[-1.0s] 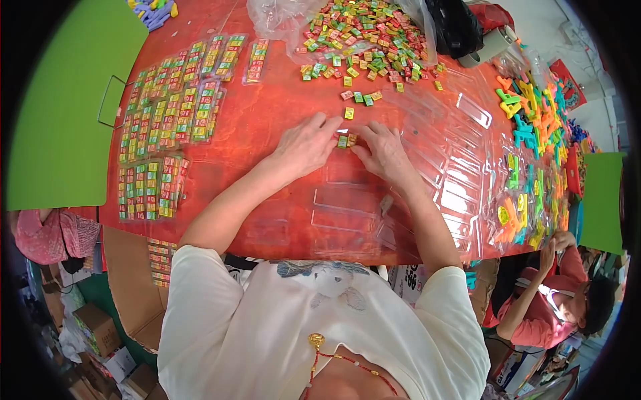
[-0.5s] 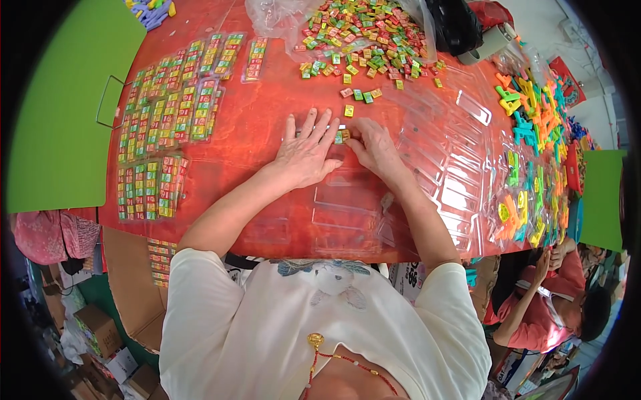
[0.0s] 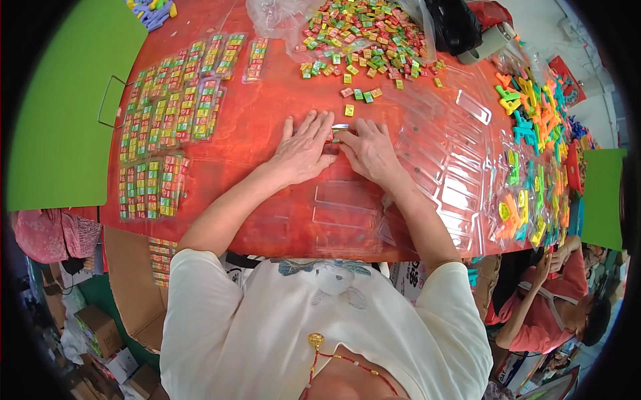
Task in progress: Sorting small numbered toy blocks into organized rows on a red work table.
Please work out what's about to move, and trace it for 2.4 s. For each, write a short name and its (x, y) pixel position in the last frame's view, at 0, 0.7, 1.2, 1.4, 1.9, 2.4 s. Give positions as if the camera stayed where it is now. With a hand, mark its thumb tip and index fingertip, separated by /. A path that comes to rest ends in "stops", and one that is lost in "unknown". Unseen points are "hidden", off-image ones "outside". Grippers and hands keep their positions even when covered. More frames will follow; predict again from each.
left hand: (332, 158)/(328, 114) (322, 151)/(316, 108) (324, 154)/(327, 115) (331, 153)/(344, 128) (326, 149)/(331, 125) (326, 149)/(333, 134)
right hand: (344, 146)/(340, 136) (341, 146)/(334, 128) (351, 137)/(353, 124) (361, 136)/(362, 123) (351, 141)/(353, 131) (351, 139)/(350, 128)

